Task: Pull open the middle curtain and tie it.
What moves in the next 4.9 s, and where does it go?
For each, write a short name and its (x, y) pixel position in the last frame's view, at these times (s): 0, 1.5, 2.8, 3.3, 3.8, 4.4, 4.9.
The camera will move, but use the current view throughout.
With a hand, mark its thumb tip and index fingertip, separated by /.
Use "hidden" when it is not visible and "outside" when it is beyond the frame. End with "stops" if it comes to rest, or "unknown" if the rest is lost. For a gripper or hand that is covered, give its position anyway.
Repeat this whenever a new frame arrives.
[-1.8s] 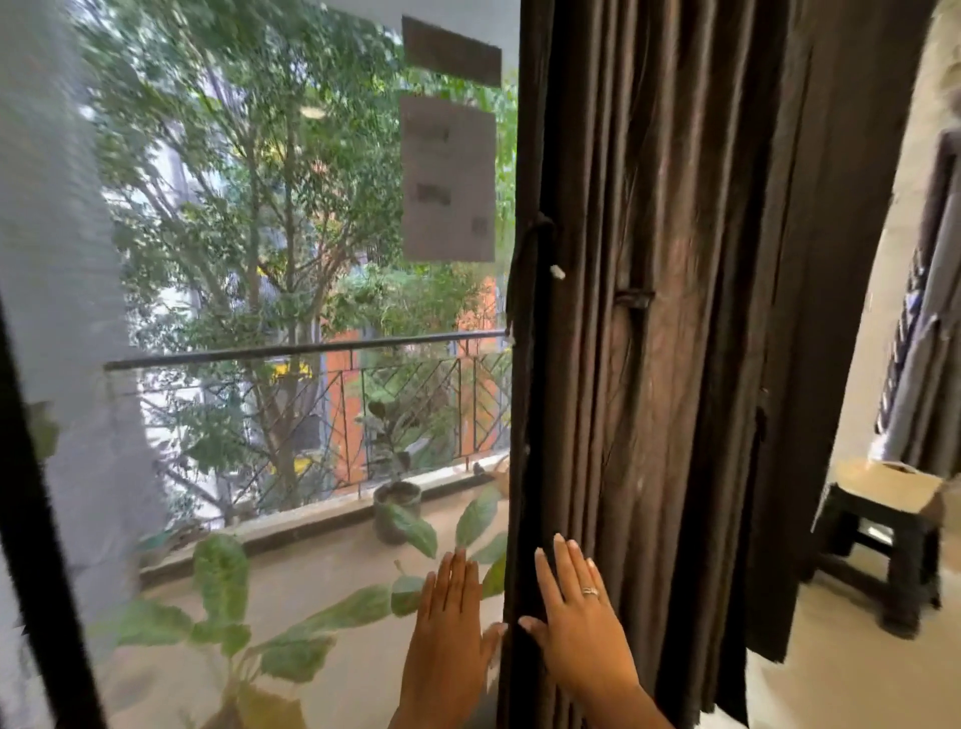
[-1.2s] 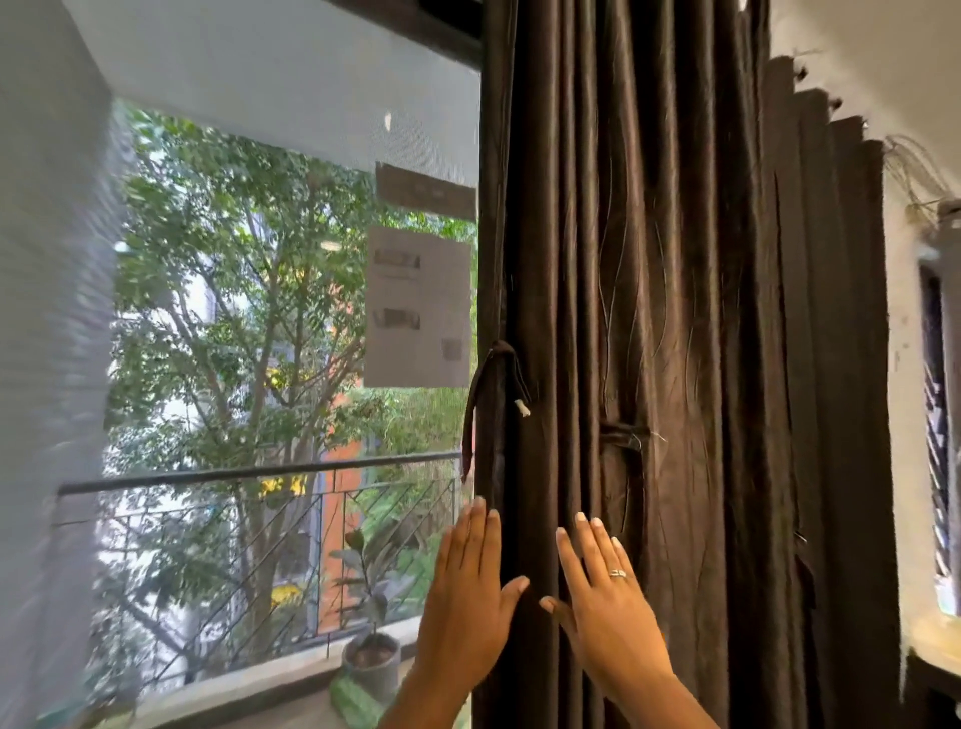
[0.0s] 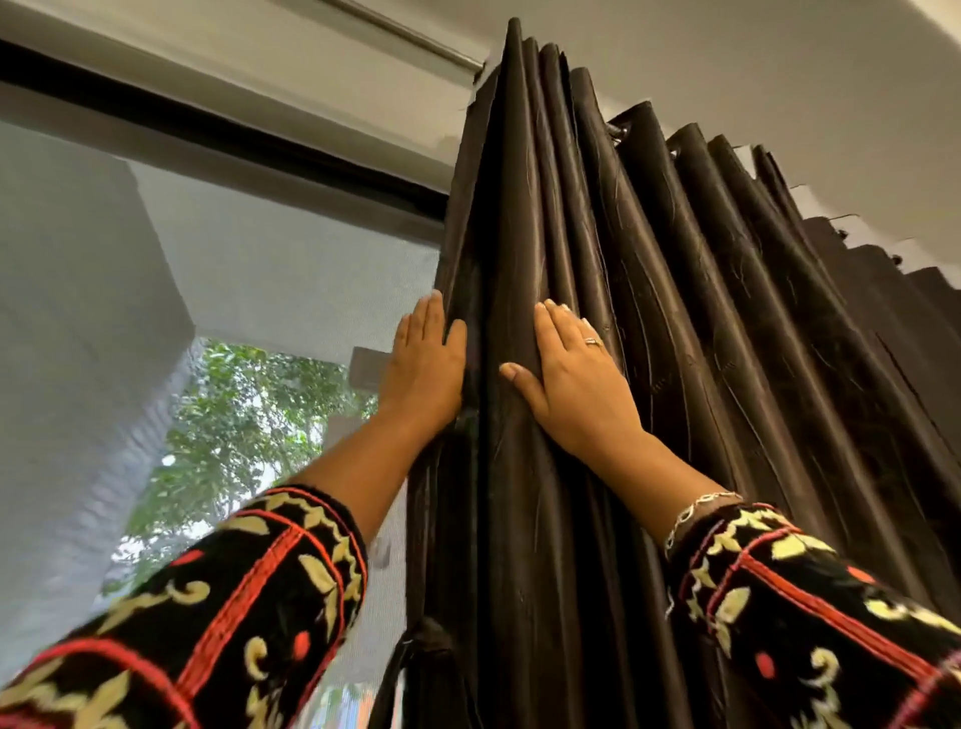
dark brown satin curtain: (510, 406) outside outside outside outside outside outside
left hand: (435, 362)/(448, 296) outside outside outside outside outside outside
right hand: (502, 355)/(539, 291) outside outside outside/(25, 196) (151, 236)/(180, 246) outside (232, 229)/(298, 232)

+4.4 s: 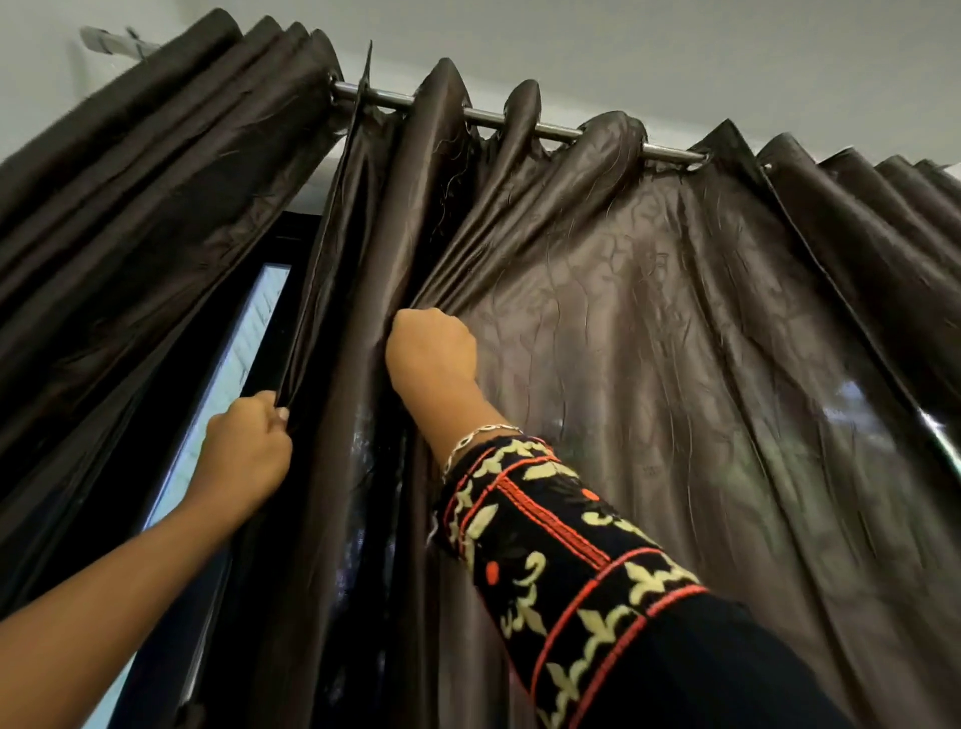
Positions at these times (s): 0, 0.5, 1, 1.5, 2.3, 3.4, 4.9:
dark brown satin curtain: (526, 376) (554, 422) (543, 417) (478, 332) (504, 411) (337, 288) (872, 565)
left hand: (272, 406)/(269, 439) (275, 407)/(268, 427) (277, 413)/(273, 430) (262, 408)/(259, 427) (269, 411)/(270, 429) (295, 389)/(300, 349) (810, 607)/(801, 534)
right hand: (422, 336)/(415, 335) (692, 361)/(731, 354) (663, 399)/(661, 401) (470, 367)/(468, 366) (742, 425)/(743, 434) (321, 363)/(317, 342) (917, 552)/(896, 542)

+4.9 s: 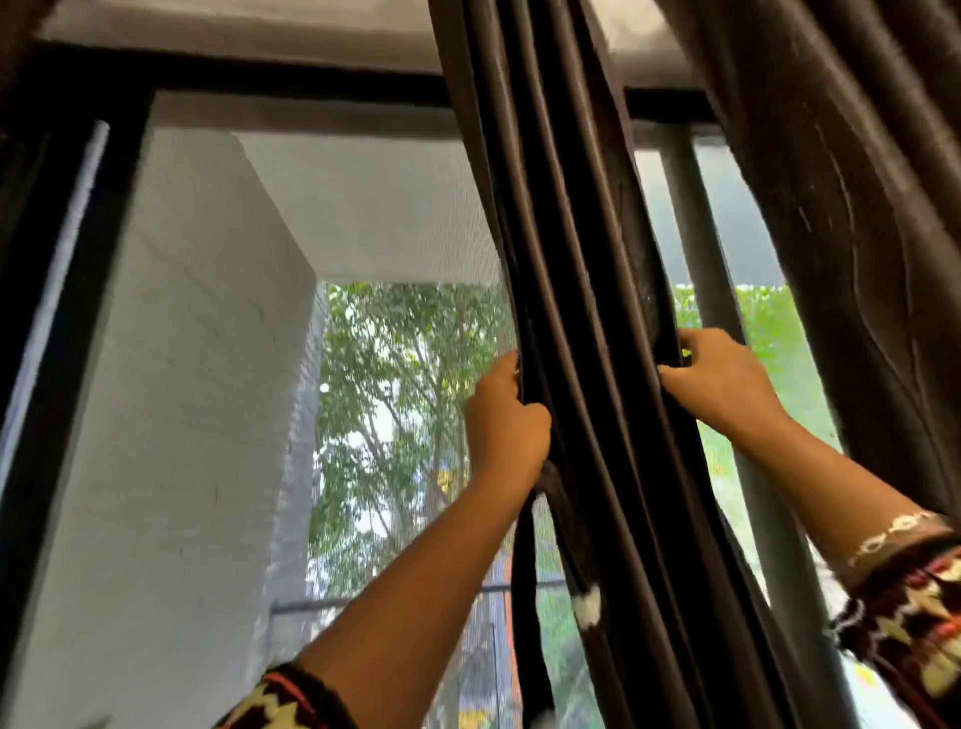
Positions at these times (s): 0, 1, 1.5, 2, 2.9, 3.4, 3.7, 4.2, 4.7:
dark brown satin curtain: (601, 376) (481, 446) (450, 497) (491, 495) (562, 465) (551, 494) (532, 486) (527, 480) (575, 483)
left hand: (519, 413)/(538, 353) (387, 495)/(388, 469) (329, 496)/(360, 463) (340, 488)/(364, 440) (405, 502)/(415, 469) (443, 474)/(450, 478) (426, 489)/(434, 473) (442, 488)/(441, 458) (481, 475)/(475, 475)
right hand: (653, 362)/(644, 356) (411, 532)/(436, 486) (361, 603)/(386, 482) (395, 611)/(403, 502) (560, 553)/(597, 487) (438, 587)/(449, 517) (452, 583)/(486, 499) (555, 572)/(580, 474) (467, 592)/(471, 514)

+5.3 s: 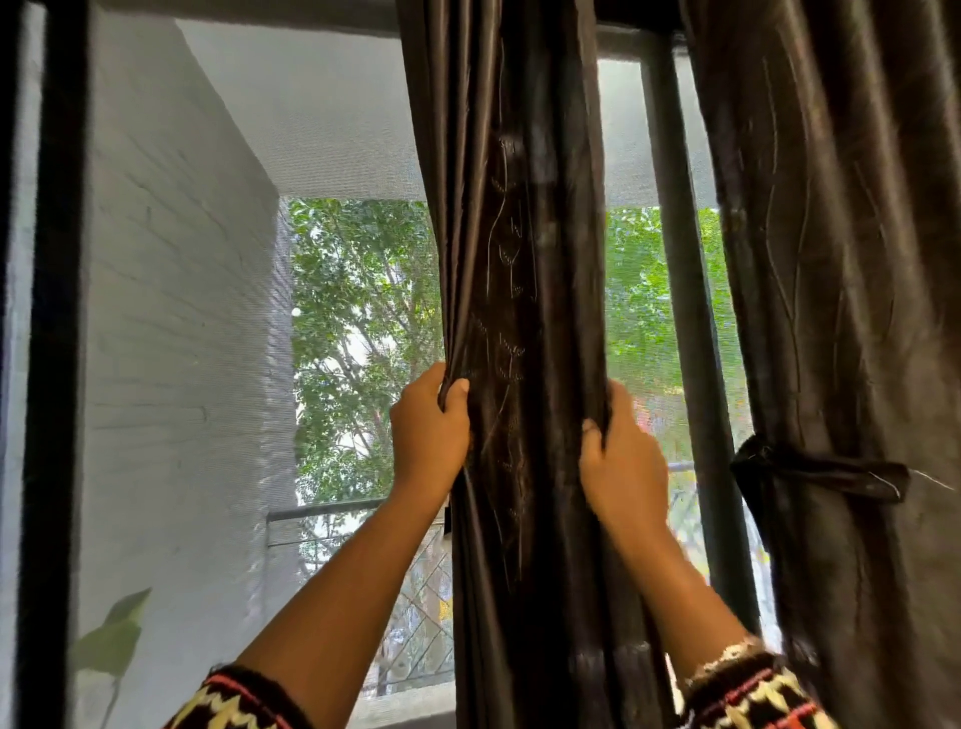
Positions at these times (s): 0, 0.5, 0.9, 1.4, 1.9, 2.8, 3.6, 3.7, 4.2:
dark brown satin curtain: (533, 368) (505, 347) (514, 379) (539, 350) (539, 336) (496, 372) (469, 359) (477, 344) (465, 363)
brown fabric tie strap: (447, 519) (447, 519) (447, 519) (447, 519) (475, 500) (519, 469) (544, 400) (528, 417) (484, 414)
left hand: (458, 372)/(456, 364) (482, 362)/(485, 385) (461, 378)/(468, 367) (458, 365)/(463, 353) (481, 357)/(493, 361) (471, 390)/(478, 371) (480, 385)/(449, 405) (475, 368)/(454, 413) (450, 394)/(449, 409)
right hand: (579, 423)/(594, 373) (463, 457)/(460, 390) (553, 383)/(543, 381) (520, 390)/(518, 377) (483, 464)/(492, 383) (478, 454)/(457, 441) (529, 395)/(525, 416) (518, 401)/(503, 422) (503, 390)/(473, 413)

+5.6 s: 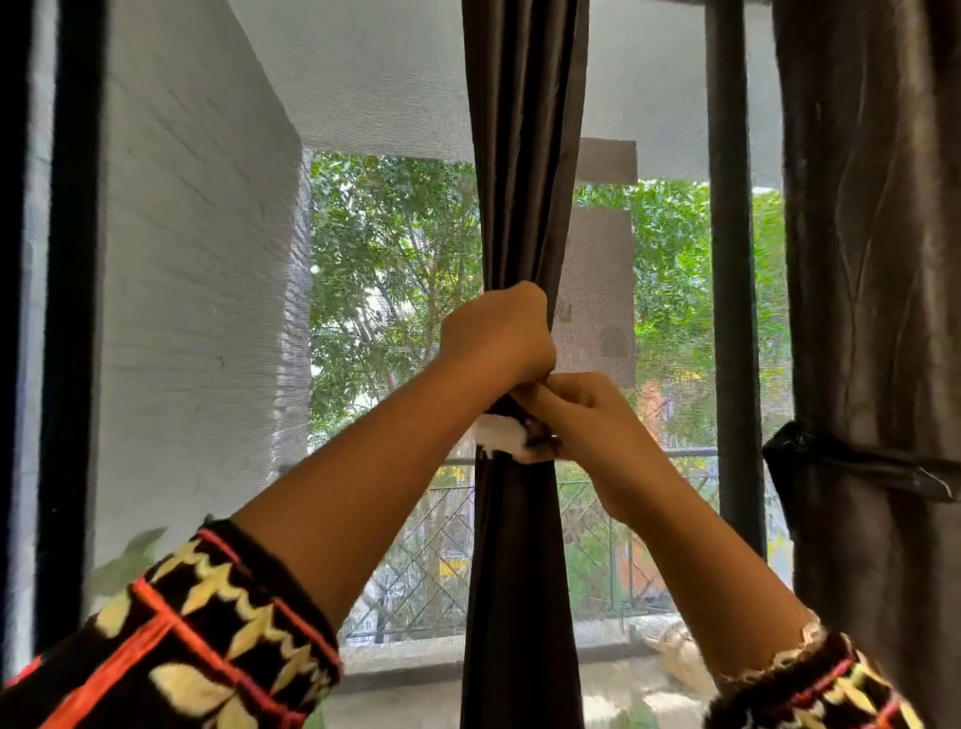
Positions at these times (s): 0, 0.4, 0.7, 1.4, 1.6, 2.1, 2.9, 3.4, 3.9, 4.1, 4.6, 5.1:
dark brown satin curtain: (521, 263) (505, 289) (505, 289) (505, 289) (505, 289) (505, 289) (505, 289) (505, 289) (505, 289) (505, 289) outside outside
brown fabric tie strap: (514, 409) (534, 362) (532, 327) (497, 360) (503, 365) (500, 362) (527, 356) (535, 371) (506, 347) stops
left hand: (539, 348)/(528, 344) (520, 334)/(523, 332) (536, 353)/(515, 339) (494, 348)/(503, 335) (491, 338)/(497, 328) (484, 341)/(483, 348) (465, 335)/(461, 327) (514, 377)/(515, 371) (506, 318)/(491, 310) (534, 254)/(468, 205) (534, 197)/(484, 125) (382, 141)/(329, 30)
right hand: (510, 383)/(500, 415) (564, 368)/(553, 347) (543, 286)/(540, 266) (503, 377)/(498, 359) (523, 371)/(503, 349) (505, 390)/(495, 398) (579, 401)/(584, 402) (532, 459)/(544, 469) (544, 366)/(554, 377) (547, 190)/(561, 193) (470, 83)/(501, 49) (314, 18)/outside

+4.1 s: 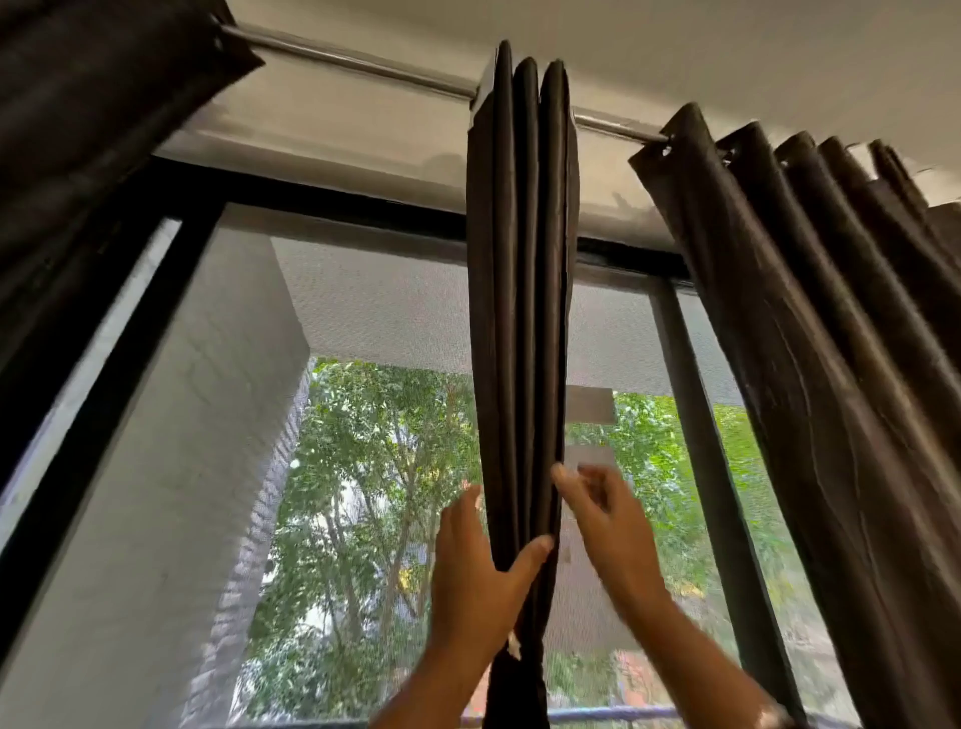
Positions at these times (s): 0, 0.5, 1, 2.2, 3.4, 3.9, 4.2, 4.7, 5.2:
dark brown satin curtain: (521, 421) (501, 321) (392, 272) outside hidden hidden hidden hidden hidden
dark brown satin curtain: (833, 391) (833, 391) (833, 391) (833, 391) (833, 391) (833, 391) (833, 391) (960, 495) (802, 468)
left hand: (544, 528)/(479, 472) (540, 470)/(495, 406) (409, 425)/(379, 347) outside outside outside outside outside (900, 569)/(889, 488)
right hand: (554, 468)/(564, 465) (481, 367)/(506, 342) (364, 327)/(374, 305) outside outside outside outside outside outside

